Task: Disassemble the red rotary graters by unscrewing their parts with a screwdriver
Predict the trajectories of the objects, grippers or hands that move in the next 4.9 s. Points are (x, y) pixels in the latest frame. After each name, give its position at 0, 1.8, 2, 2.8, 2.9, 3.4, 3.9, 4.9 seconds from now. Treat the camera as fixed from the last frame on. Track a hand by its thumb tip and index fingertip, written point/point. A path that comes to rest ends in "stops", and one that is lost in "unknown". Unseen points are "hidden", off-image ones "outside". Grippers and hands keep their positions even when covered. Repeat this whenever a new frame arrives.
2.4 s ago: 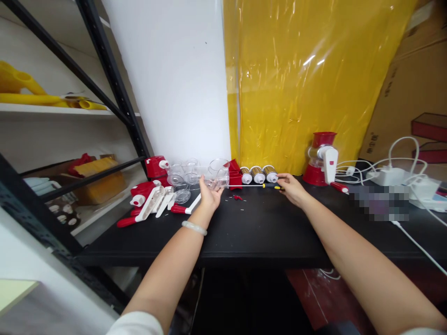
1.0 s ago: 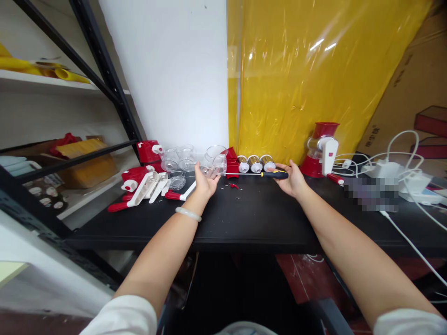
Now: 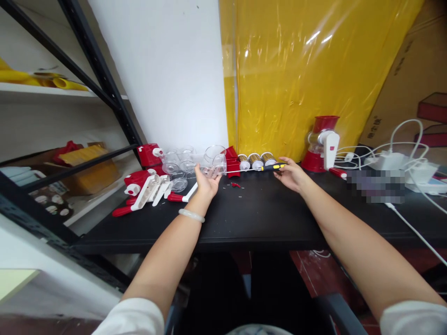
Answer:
right hand: (278, 164)/(279, 161) (279, 163)/(280, 163) (277, 164)/(279, 167) (284, 159)/(280, 165) (278, 162)/(278, 170) (276, 163)/(276, 167) stops

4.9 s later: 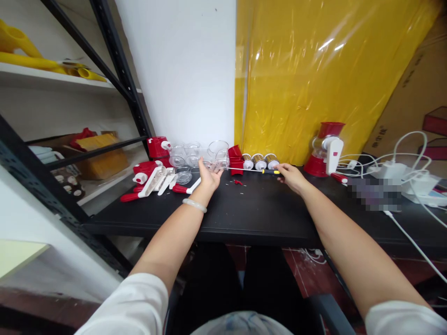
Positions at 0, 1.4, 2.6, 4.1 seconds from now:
right hand: (275, 168)/(277, 168) (281, 166)/(280, 169) (284, 161)/(281, 170) (280, 164)/(281, 171)

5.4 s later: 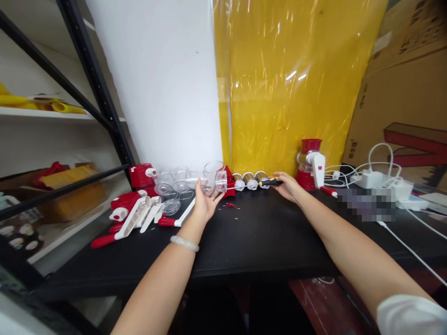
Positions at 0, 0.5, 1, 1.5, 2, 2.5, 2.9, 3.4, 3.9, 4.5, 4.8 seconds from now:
black and yellow screwdriver: (255, 184) (249, 190) (249, 194) (249, 192) (251, 191) (249, 195) stops
left hand: (200, 179)/(207, 181) (198, 179)/(205, 180) (200, 180)/(207, 182) (196, 180)/(204, 182) (197, 180)/(206, 182) (195, 180)/(205, 182) (194, 180)/(205, 182) (195, 181)/(204, 184) (192, 181)/(203, 184) stops
right hand: (273, 178)/(275, 175) (265, 188)/(263, 186) (265, 201)/(261, 194) (261, 198)/(261, 192) (264, 196)/(262, 191) (263, 201)/(257, 196) (260, 198)/(262, 197) (262, 203)/(255, 194) (260, 201)/(260, 199) (258, 201)/(260, 197) (260, 199)/(260, 194)

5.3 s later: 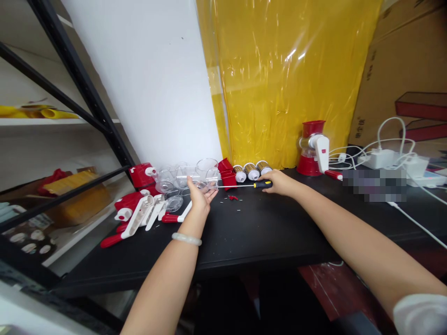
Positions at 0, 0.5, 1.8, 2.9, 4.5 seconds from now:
left hand: (189, 178)/(201, 180) (186, 179)/(200, 182) (188, 181)/(204, 183) (186, 182)/(202, 182) (203, 176)/(203, 179)
right hand: (264, 191)/(260, 185) (262, 191)/(259, 187) (265, 193)/(264, 192) (265, 196)/(261, 192) (265, 197)/(265, 193)

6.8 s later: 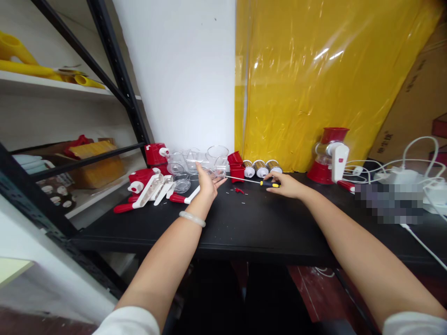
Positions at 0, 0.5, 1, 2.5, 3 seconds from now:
left hand: (195, 163)/(210, 167) (196, 164)/(211, 168) (203, 158)/(215, 165) unknown
right hand: (269, 190)/(265, 181) (270, 186)/(269, 182) (272, 182)/(276, 181) (270, 180)/(270, 179) (270, 178)/(269, 173)

